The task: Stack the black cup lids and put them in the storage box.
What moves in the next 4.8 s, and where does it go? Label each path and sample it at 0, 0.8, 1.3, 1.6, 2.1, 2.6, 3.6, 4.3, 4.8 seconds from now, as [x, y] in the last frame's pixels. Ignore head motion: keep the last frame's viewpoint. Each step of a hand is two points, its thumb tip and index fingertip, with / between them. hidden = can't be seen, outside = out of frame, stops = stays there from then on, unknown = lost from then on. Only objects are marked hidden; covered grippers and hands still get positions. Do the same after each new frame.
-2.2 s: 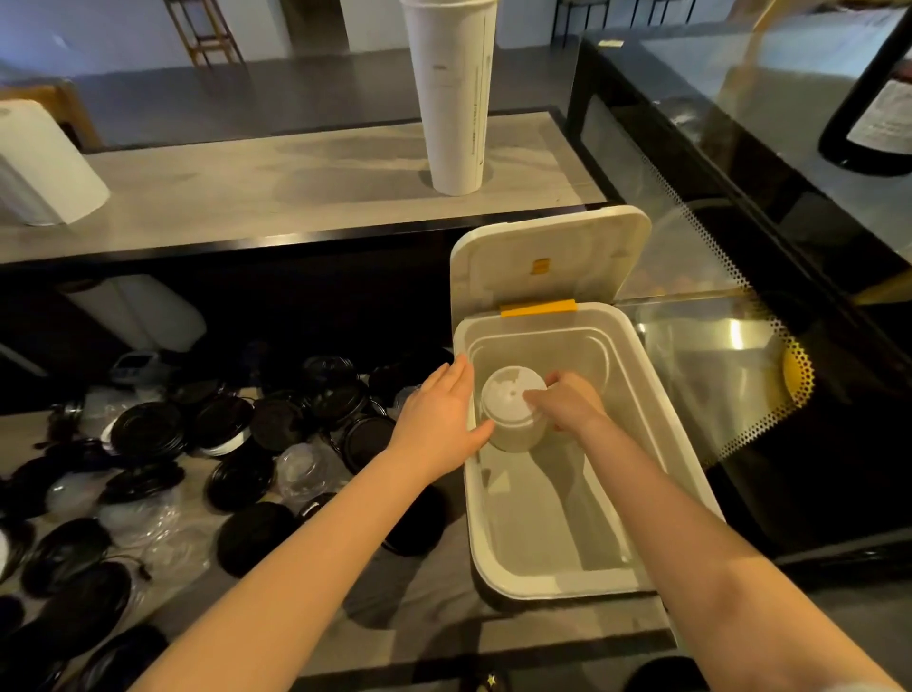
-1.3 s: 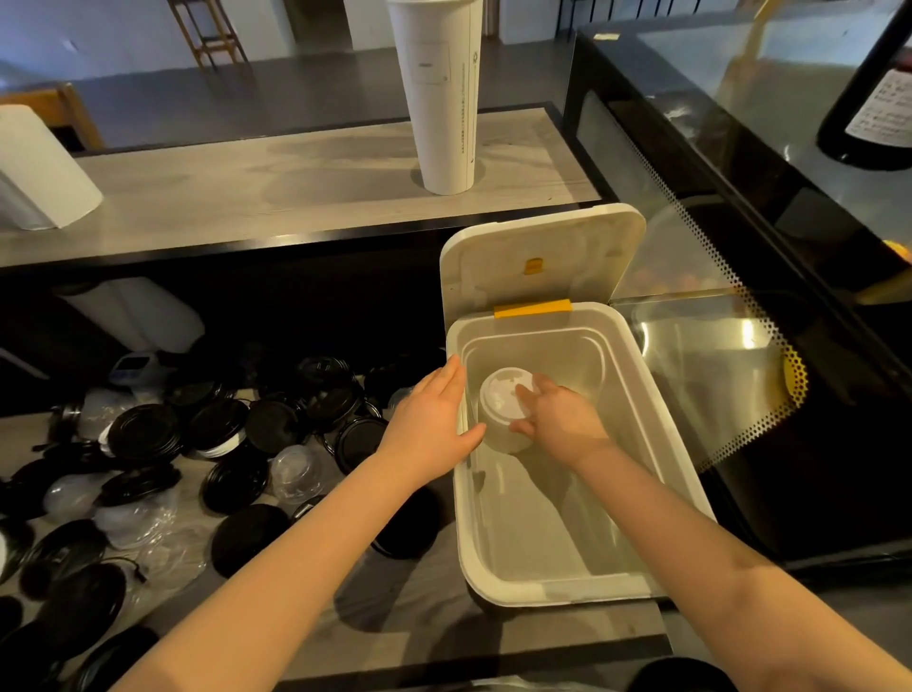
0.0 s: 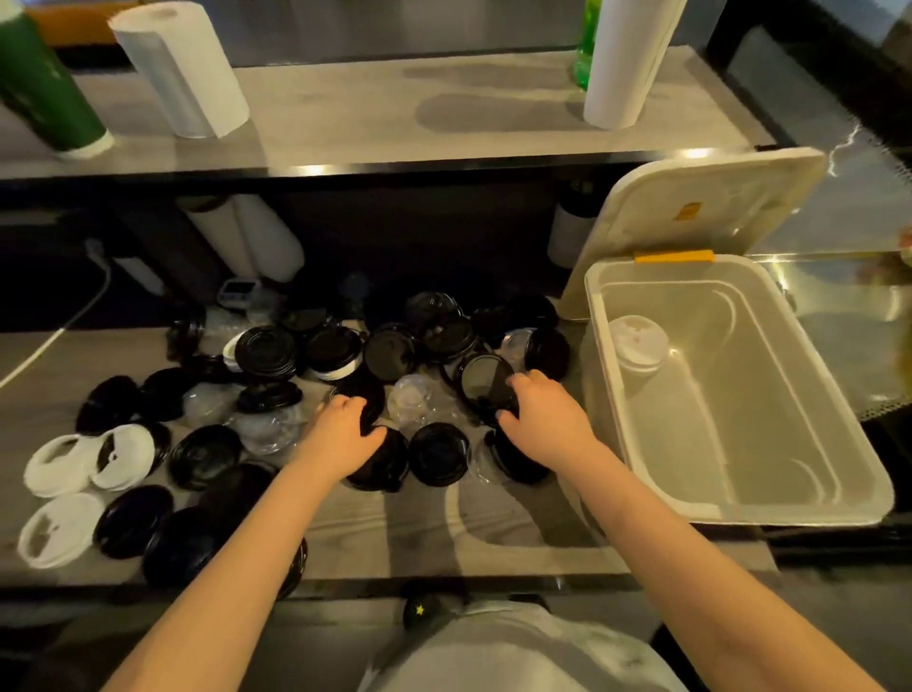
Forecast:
black cup lid with stopper: [379, 459] [379, 453] [380, 444] [363, 426] [337, 404] hidden hidden hidden hidden
black cup lid with stopper: [519, 457] [525, 439] [489, 407] [412, 395] [357, 388] [351, 400] [253, 413] [308, 377] [508, 310]
black flip-tab cup lid: hidden hidden hidden hidden [336, 468] [336, 468] [363, 459] [385, 404] [637, 322]
left hand: [383, 425]/[360, 397] [396, 468]/[363, 429] [398, 468]/[366, 415] [390, 455]/[361, 387] [372, 441]/[326, 336] [326, 399]/[325, 365] [246, 413]/[230, 399] [298, 366]/[280, 351] [488, 297]/[476, 278]
right hand: [497, 407]/[508, 380] [499, 448]/[537, 416] [459, 417]/[508, 372] [376, 419]/[417, 363] [355, 385]/[346, 350] [354, 411]/[338, 347] [353, 477]/[369, 421] [372, 423]/[393, 353] [606, 334]/[650, 278]

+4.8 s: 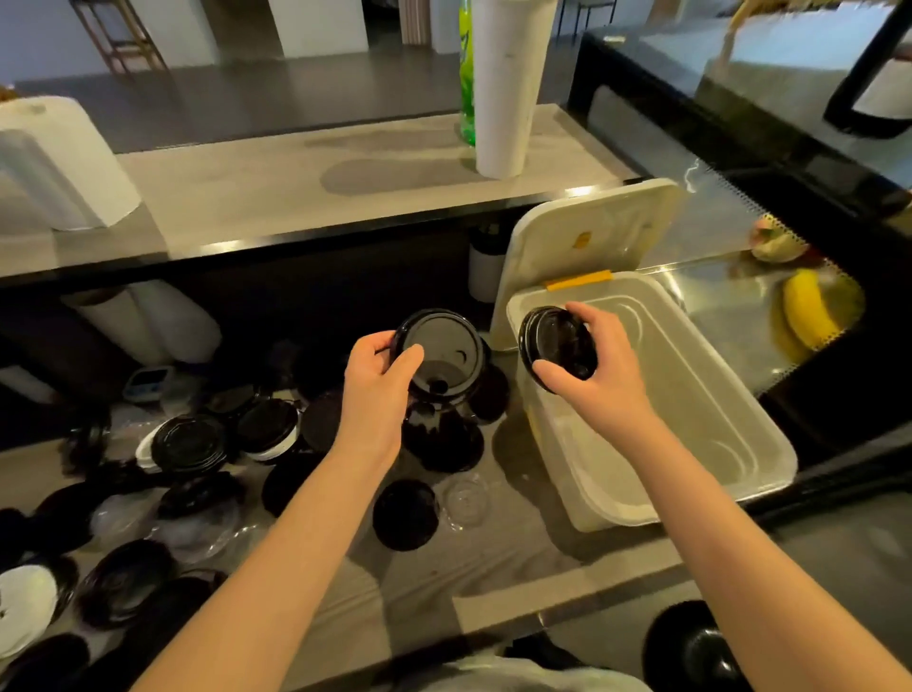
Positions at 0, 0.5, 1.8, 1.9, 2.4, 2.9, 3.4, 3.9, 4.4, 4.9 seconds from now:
black cup lid with stopper: [439, 355] [607, 394] [587, 446] [587, 446] [587, 446] [587, 446] [587, 446] [587, 446] [587, 446] hidden
black flip-tab cup lid: [557, 347] [692, 329] [655, 457] [656, 460] [642, 460] [645, 476] stops
left hand: [418, 346]/[403, 330] [610, 366]/[603, 352] [562, 382]/[555, 362] [559, 382]/[554, 364] [558, 381]/[554, 370] [557, 381]/[551, 358] [561, 382]/[536, 330] [484, 374]/[457, 337] [364, 476]/[350, 458] [291, 503]/[268, 474]
right hand: [534, 362]/[560, 304] [668, 338]/[687, 294] [644, 483]/[618, 442] [646, 488]/[619, 447] [635, 487]/[608, 439] [596, 372]/[606, 364] [564, 371]/[566, 351] [559, 347]/[558, 324] [428, 446]/[426, 427] [388, 549]/[391, 474]

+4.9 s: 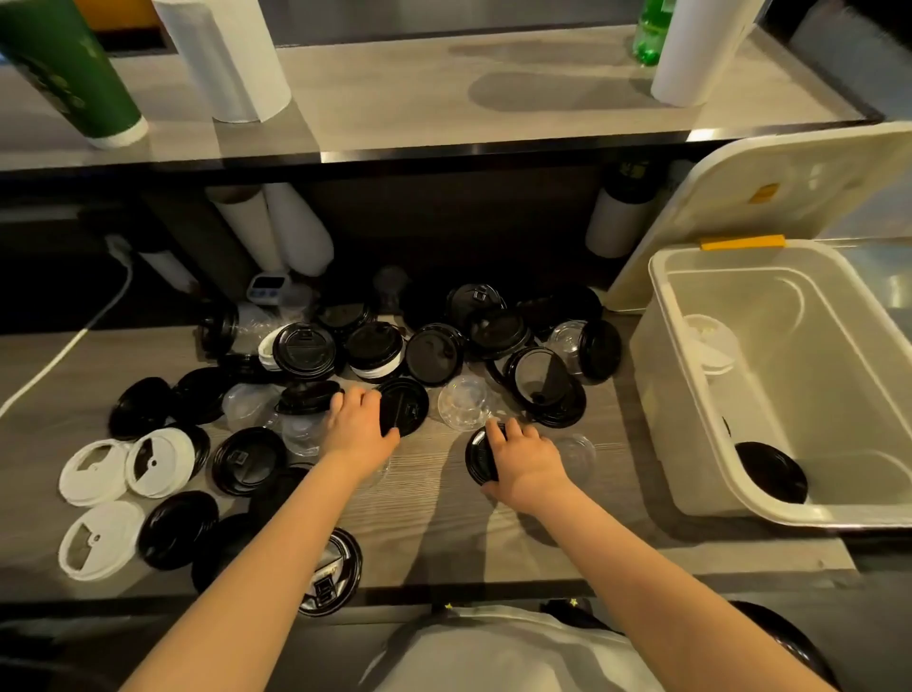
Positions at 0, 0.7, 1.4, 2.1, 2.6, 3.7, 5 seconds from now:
black flip-tab cup lid: [492, 457] [464, 404] [386, 398] [279, 447] [283, 464] hidden hidden
black flip-tab cup lid: [400, 407] [397, 386] [372, 401] hidden hidden hidden hidden
black flip-tab cup lid: [326, 572] [326, 572] [326, 572] [324, 575] [357, 532] [454, 393] [470, 360]
black cup lid with stopper: [540, 378] [540, 378] [540, 378] [540, 378] [540, 378] [540, 378] [546, 359]
left hand: [395, 423]/[375, 392] [397, 403]/[397, 391] [365, 396]/[374, 379] [273, 454]/[266, 440] [278, 466]/[275, 455] [439, 395]/[447, 370] [462, 357]/[461, 338]
right hand: [481, 486]/[491, 416] [439, 426]/[474, 360] [367, 446]/[377, 350] [325, 606]/[318, 532] [350, 565]/[340, 500] [436, 433]/[452, 357] [509, 389]/[565, 339]

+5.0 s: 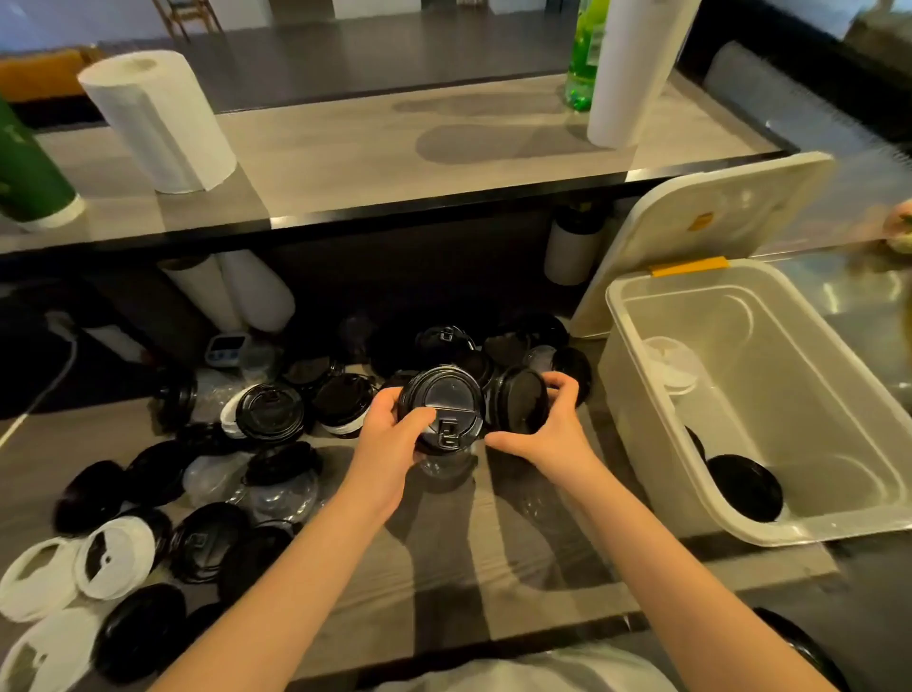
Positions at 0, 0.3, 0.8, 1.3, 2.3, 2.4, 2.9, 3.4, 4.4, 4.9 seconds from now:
black flip-tab cup lid: [442, 410] [520, 396] [693, 359] [730, 340] [739, 345] [744, 347] [787, 363] [810, 415] [784, 482] [786, 483]
black cup lid with stopper: [517, 401] [565, 388] [690, 344] [765, 417] [685, 443] [687, 444] [727, 446] [727, 446] [690, 445] [692, 443]
left hand: [434, 409]/[431, 390] [504, 391]/[504, 374] [637, 354]/[632, 336] [666, 343]/[640, 323] [677, 351]/[648, 325] [679, 352]/[654, 325] [721, 360]/[688, 325] [723, 384]/[702, 342] [660, 466]/[647, 454] [663, 462]/[650, 452]
right hand: [485, 436]/[535, 377] [534, 424]/[571, 348] [705, 354]/[702, 314] [760, 412]/[758, 387] [685, 436]/[694, 428] [687, 431]/[695, 427] [766, 332]/[742, 323] [757, 407]/[735, 382] [744, 485]/[736, 456] [738, 482]/[720, 461]

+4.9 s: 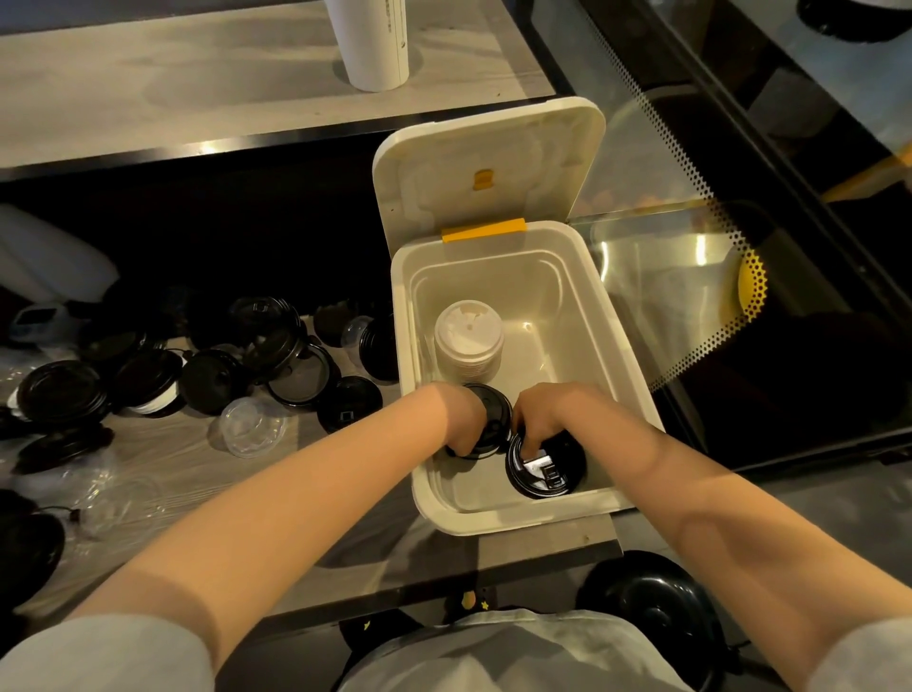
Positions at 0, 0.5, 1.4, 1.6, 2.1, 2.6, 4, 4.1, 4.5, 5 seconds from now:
black flip-tab cup lid: [546, 461] [545, 460] [517, 459] stops
black cup lid with stopper: [480, 419] [481, 418] [461, 421] stops
black cup lid with stopper: [212, 381] [212, 381] [212, 381] [212, 381] [201, 376] [211, 382] [80, 372] [89, 373] hidden hidden
black cup lid with stopper: [274, 350] [274, 350] [274, 350] [274, 350] [269, 347] [275, 334] [135, 366] [139, 370] [164, 374] [168, 370]
black cup lid with stopper: hidden hidden hidden hidden hidden hidden hidden hidden [221, 360] [263, 356]
left hand: [459, 437]/[462, 425] [468, 435]/[463, 427] [250, 338]/[245, 292] [191, 375]/[183, 329] [203, 390]/[186, 341] [213, 389]/[200, 333] [50, 326]/[100, 327] [71, 339]/[101, 322] [118, 373]/[124, 343] [130, 367]/[141, 349]
right hand: [522, 458]/[523, 434] [523, 444]/[529, 413] [330, 325]/[329, 293] [305, 351]/[312, 328] [231, 377]/[263, 305] [232, 341]/[279, 290] [82, 402]/[103, 313] [85, 412]/[102, 318] [204, 381]/[224, 324] [242, 375]/[279, 314]

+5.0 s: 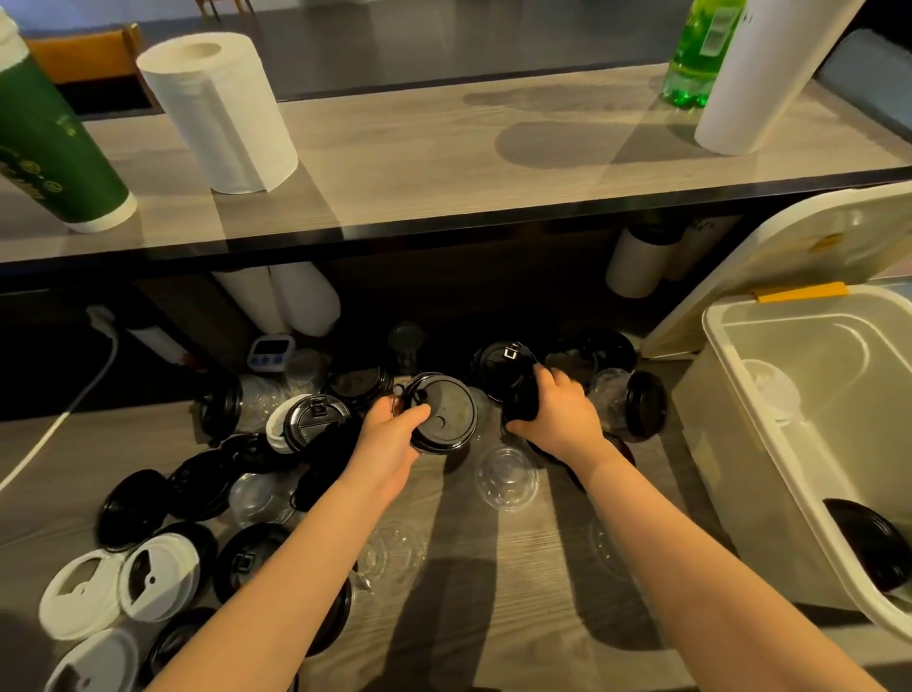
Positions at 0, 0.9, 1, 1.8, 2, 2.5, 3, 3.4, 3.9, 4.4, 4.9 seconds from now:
black cup lid with stopper: [524, 404] [465, 419] [462, 425] [492, 438] [493, 438] [490, 441] [559, 428] [732, 416] [847, 416] [834, 421] [836, 424]
black flip-tab cup lid: [607, 464] [607, 464] [607, 464] [603, 465] [598, 457] [608, 462] [682, 448] outside outside outside outside
left hand: [428, 410]/[426, 391] [434, 398]/[462, 395] [446, 416]/[456, 397] [489, 427]/[482, 411] [493, 422]/[483, 408] [492, 423]/[466, 408] [553, 414]/[535, 397] [710, 394]/[716, 388] [828, 389]/[825, 388] [824, 396]/[803, 388] [827, 402]/[811, 390]
right hand: [507, 423]/[538, 362] [446, 458]/[464, 367] [446, 468]/[462, 370] [610, 458]/[623, 436] [578, 475]/[621, 443] [585, 483]/[628, 443] [634, 453]/[697, 396] [852, 421]/[906, 359] [895, 571]/[853, 498] [901, 590]/[815, 499] [892, 560]/[837, 504]

